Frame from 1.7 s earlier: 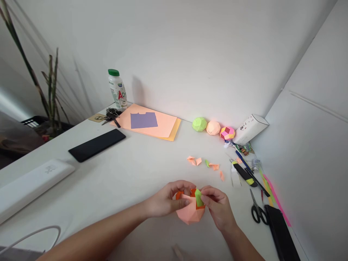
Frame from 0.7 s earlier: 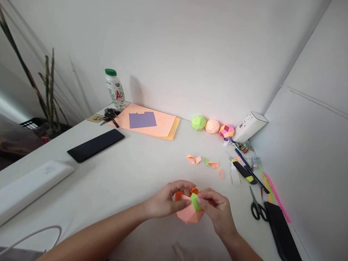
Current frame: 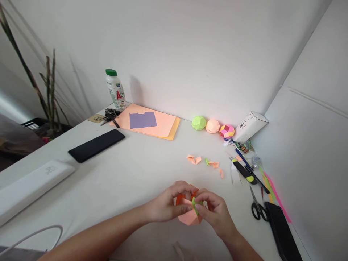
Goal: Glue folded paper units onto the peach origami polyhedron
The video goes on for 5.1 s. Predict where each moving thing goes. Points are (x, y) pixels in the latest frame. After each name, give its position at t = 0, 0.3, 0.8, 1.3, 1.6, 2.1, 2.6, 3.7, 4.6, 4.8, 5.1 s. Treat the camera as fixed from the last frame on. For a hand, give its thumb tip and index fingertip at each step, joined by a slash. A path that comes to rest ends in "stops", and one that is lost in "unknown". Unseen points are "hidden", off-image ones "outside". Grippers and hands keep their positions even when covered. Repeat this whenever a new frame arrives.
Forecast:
peach origami polyhedron: (189, 210) (192, 203) (194, 194) (190, 189) (191, 191) (190, 199) (191, 197) (190, 196) stops
small translucent glue bottle: (235, 175) (235, 175) (235, 175) (235, 175) (235, 175) (235, 175) (235, 175) (245, 190) (221, 212) (220, 215) (219, 217)
left hand: (191, 207)/(199, 193) (191, 198)/(195, 180) (190, 183)/(199, 183) (191, 186)/(193, 173) (189, 184)/(190, 174) (192, 209)/(199, 184) (190, 210)/(198, 189) (193, 209)/(189, 211) (191, 207)/(191, 208) stops
right hand: (195, 205)/(195, 205) (201, 201)/(201, 201) (204, 199)/(204, 193) (199, 202)/(200, 197) (201, 199)/(201, 199) (201, 196)/(196, 194) (228, 182)/(224, 178) (256, 193)/(244, 184) (223, 223)/(224, 205) (222, 228)/(224, 206) (218, 234)/(223, 207)

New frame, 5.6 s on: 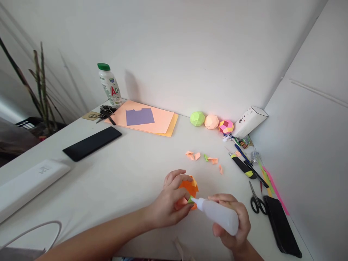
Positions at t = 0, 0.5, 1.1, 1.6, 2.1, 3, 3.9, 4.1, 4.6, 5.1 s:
small translucent glue bottle: (217, 213) (216, 214) (216, 216) (217, 216) (218, 217) (216, 218) (218, 214) (220, 213) (240, 176) (233, 167)
right hand: (213, 234)/(219, 204) (214, 235)/(219, 204) (214, 238)/(219, 205) (213, 238)/(220, 206) (213, 237)/(220, 207) (212, 241)/(219, 207) (216, 235)/(221, 204) (216, 232)/(222, 203) (236, 178)/(246, 180) (230, 172)/(230, 175)

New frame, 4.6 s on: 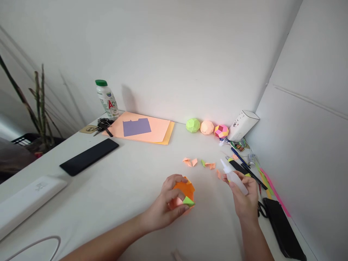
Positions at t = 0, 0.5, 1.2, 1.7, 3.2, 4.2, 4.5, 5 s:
peach origami polyhedron: (183, 194) (187, 198) (187, 200) (187, 200) (186, 201) (187, 200) (188, 203) (189, 203)
small translucent glue bottle: (234, 179) (229, 171) (231, 176) stops
folded peach paper unit: (219, 174) (219, 174) (214, 178) (200, 198) (192, 203) (191, 207) (194, 205) (194, 207)
left hand: (188, 204)/(184, 205) (186, 206)/(181, 209) (187, 209)/(183, 210) (189, 215)/(188, 215) (189, 218)/(188, 217) (190, 217)/(188, 214) (191, 210)/(188, 190) (191, 213)/(191, 186)
right hand: (232, 182)/(241, 183) (228, 176)/(227, 179) (216, 181)/(217, 183) (206, 198)/(203, 198) (194, 199)/(194, 200) (195, 205)/(195, 206) stops

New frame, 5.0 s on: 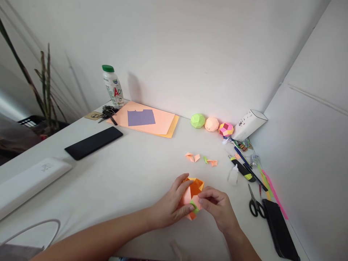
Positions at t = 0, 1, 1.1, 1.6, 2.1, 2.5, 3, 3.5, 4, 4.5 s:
peach origami polyhedron: (191, 197) (189, 202) (189, 202) (188, 202) (191, 196) (190, 194) (194, 187) (194, 186) (194, 187) (194, 182)
folded peach paper unit: (196, 202) (192, 209) (192, 209) (191, 208) (199, 195) (196, 200) (198, 194) (190, 200) (192, 201) (204, 193)
left hand: (192, 207)/(194, 181) (189, 218)/(185, 213) (188, 219)/(184, 213) (189, 217)/(185, 213) (190, 223)/(188, 174) (184, 213)/(194, 177) (186, 204)/(192, 176) (181, 194)/(195, 180) (183, 194)/(197, 182) (190, 207)/(183, 167)
right hand: (199, 199)/(199, 200) (194, 206)/(194, 207) (194, 206)/(193, 207) (193, 207)/(190, 209) (200, 193)/(202, 194) (196, 199)/(197, 196) (199, 191)/(201, 193) (192, 194)/(193, 195) (192, 192)/(192, 191) (204, 183)/(204, 183)

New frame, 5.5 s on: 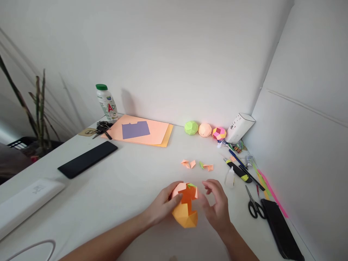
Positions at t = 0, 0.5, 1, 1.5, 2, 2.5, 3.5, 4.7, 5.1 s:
peach origami polyhedron: (185, 205) (186, 208) (183, 212) (182, 214) (185, 209) (185, 210) (182, 204) stops
small translucent glue bottle: (230, 178) (230, 178) (230, 178) (230, 178) (230, 178) (230, 178) (230, 176) (210, 168) (201, 173)
folded peach paper unit: (198, 202) (198, 207) (199, 213) (196, 214) (199, 209) (197, 212) (188, 209) (184, 209) (182, 207)
left hand: (183, 192)/(190, 185) (181, 207)/(189, 189) (173, 205)/(188, 194) (180, 205)/(189, 194) (183, 213)/(191, 210) (180, 204)/(191, 202) (177, 191)/(180, 197) (182, 188)/(181, 193) (182, 187)/(181, 191)
right hand: (201, 194)/(202, 185) (200, 197)/(191, 192) (193, 205)/(185, 199) (194, 205)/(184, 201) (197, 199)/(193, 204) (198, 203)/(192, 202) (227, 175)/(232, 170) (207, 168)/(206, 163) (195, 172)/(201, 171)

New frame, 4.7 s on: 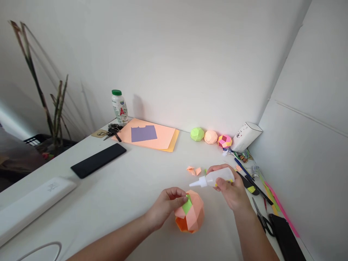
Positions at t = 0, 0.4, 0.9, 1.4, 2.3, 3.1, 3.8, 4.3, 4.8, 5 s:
small translucent glue bottle: (217, 178) (208, 181) (206, 184) stops
left hand: (189, 197)/(187, 201) (189, 195)/(187, 199) (186, 201)/(187, 201) (186, 201)/(187, 201) (186, 204)/(187, 203) stops
right hand: (215, 178)/(214, 173) (203, 181)/(208, 180) (200, 187)/(205, 183) (200, 188)/(204, 184) (198, 192)/(205, 186) (198, 187)/(202, 184) (201, 181)/(202, 182) (201, 184)/(201, 184) (201, 184)/(201, 184) (199, 188)/(198, 184)

